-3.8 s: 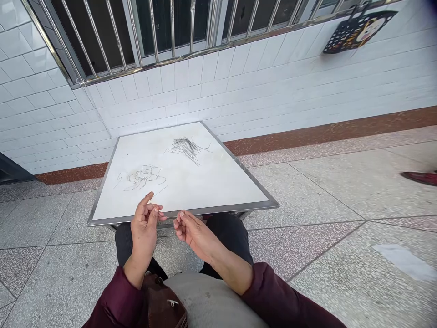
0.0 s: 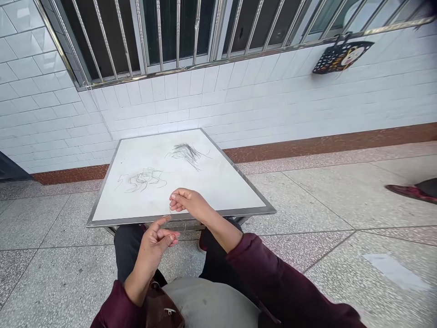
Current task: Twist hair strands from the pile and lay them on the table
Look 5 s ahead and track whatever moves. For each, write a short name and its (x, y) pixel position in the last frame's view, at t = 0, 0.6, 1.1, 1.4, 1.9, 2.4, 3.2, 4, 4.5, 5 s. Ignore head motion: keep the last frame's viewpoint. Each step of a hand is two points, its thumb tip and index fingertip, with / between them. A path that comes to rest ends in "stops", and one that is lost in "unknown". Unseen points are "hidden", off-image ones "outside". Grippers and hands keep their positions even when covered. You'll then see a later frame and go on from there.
thin dark hair strand: (169, 209) (170, 206) (178, 201) (179, 192) (172, 182) (173, 182) (173, 183) (173, 182) (170, 180) (170, 180)
left hand: (176, 231)/(169, 219) (175, 229)/(169, 217) (180, 225)/(173, 213) (145, 214)/(143, 209) (148, 206)/(148, 201) (167, 205)/(173, 195) (186, 200)/(185, 186) (169, 188)/(165, 182) (178, 194)/(180, 185) (179, 184)/(176, 175)
right hand: (169, 195)/(171, 200) (174, 194)/(173, 197) (180, 191)/(179, 193) (178, 181)/(177, 184) (174, 169)/(171, 171) (180, 171)/(179, 172) (177, 174)/(173, 175) (178, 173)/(176, 173) (176, 173)/(174, 174) (194, 163)/(192, 164)

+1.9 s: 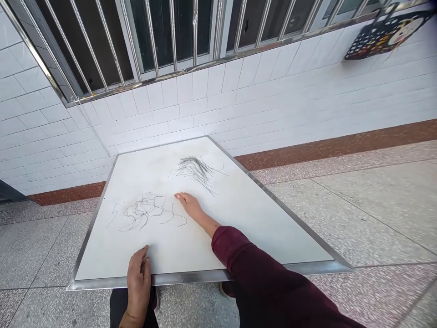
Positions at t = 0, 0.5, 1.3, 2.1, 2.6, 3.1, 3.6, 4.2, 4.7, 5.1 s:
thin dark hair strand: hidden hidden hidden hidden hidden hidden (206, 181) (208, 180) (180, 182) (168, 208)
left hand: (146, 258)/(146, 248) (173, 254)/(180, 239) (199, 246)/(196, 224) (173, 228)/(168, 217) (187, 236)/(189, 222) (188, 217)/(182, 203) (178, 212)/(180, 202) (175, 212)/(180, 201) (169, 207)/(162, 195) (165, 208)/(164, 203)
right hand: (179, 195)/(175, 197) (186, 197)/(185, 198) (184, 201)/(179, 202) (184, 199)/(181, 199) (182, 199)/(179, 200) (204, 185)/(201, 186) (209, 186)/(208, 189) (210, 180)/(209, 179) (191, 191)/(186, 192) (176, 214)/(168, 215)

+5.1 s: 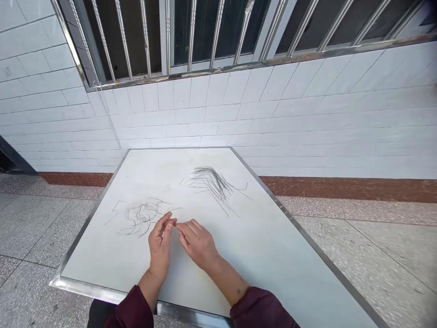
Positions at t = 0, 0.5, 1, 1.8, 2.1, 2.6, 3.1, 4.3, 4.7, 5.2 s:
thin dark hair strand: (174, 221) (175, 292) outside outside outside outside outside outside outside outside
left hand: (171, 222)/(171, 214) (162, 320)/(181, 324) outside outside outside outside outside outside outside outside
right hand: (182, 230)/(173, 229) outside/(180, 319) outside outside outside outside outside outside outside outside

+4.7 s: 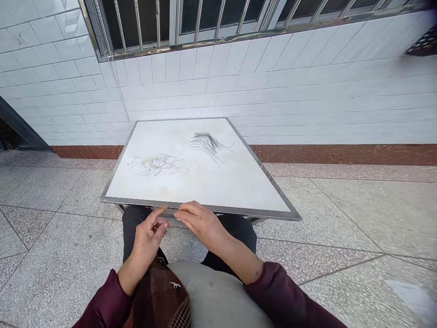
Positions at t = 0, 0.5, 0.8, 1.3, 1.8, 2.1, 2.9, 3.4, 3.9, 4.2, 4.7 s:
thin dark hair strand: (171, 211) (171, 213) (173, 212) (174, 212) (173, 211) (173, 210) (177, 190) (180, 189) (166, 195) (166, 191) (168, 192)
left hand: (167, 223)/(166, 208) (169, 222)/(168, 208) (170, 221)/(170, 208) (171, 223)/(173, 209) (173, 223)/(173, 209) (172, 220)/(171, 206) (179, 204)/(175, 190) (174, 200)/(169, 187) (168, 199)/(163, 186) (167, 199)/(164, 188) (165, 197)/(168, 194)
right hand: (181, 217)/(175, 218) (180, 218)/(176, 221) (182, 217)/(178, 221) (184, 216)/(179, 219) (181, 214)/(177, 218) (181, 214)/(175, 214) (188, 191)/(180, 192) (193, 193)/(186, 191) (170, 212)/(170, 212) (173, 214)/(170, 214) (172, 215)/(170, 216)

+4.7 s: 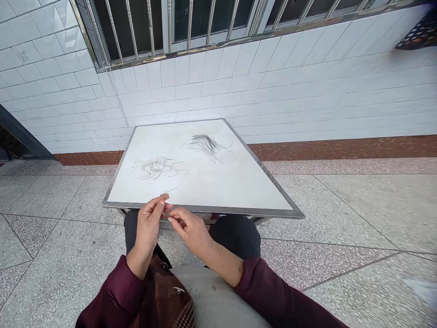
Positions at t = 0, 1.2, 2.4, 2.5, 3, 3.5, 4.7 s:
thin dark hair strand: (167, 195) (165, 198) (169, 199) (166, 196) (169, 202) (173, 210) (176, 200)
left hand: (163, 200)/(167, 196) (162, 204)/(166, 203) (162, 203)/(166, 203) (161, 202)/(165, 202) (165, 205)/(168, 206) (173, 209)/(175, 210) (171, 204)/(173, 204)
right hand: (171, 217)/(169, 219) (172, 221)/(168, 225) (174, 225)/(172, 229) (172, 228)/(170, 226) (176, 227)/(169, 228) (181, 224)/(174, 227) (185, 212)/(182, 214)

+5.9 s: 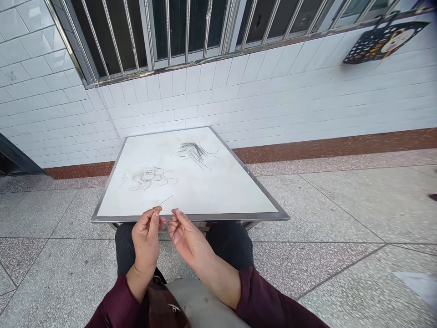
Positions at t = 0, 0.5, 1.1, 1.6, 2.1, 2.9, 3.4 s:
thin dark hair strand: (162, 205) (156, 204) (158, 205) (161, 210) (167, 218) (165, 216) (172, 212)
left hand: (158, 212)/(160, 209) (149, 211)/(155, 208) (151, 211)/(157, 210) (154, 214)/(160, 215) (164, 221)/(169, 223) (164, 221)/(172, 219) (173, 227)/(177, 217)
right hand: (175, 210)/(175, 213) (171, 217)/(171, 227) (173, 218)/(177, 232) (176, 216)/(172, 229) (172, 217)/(167, 220) (166, 213)/(164, 217) (172, 203)/(171, 206)

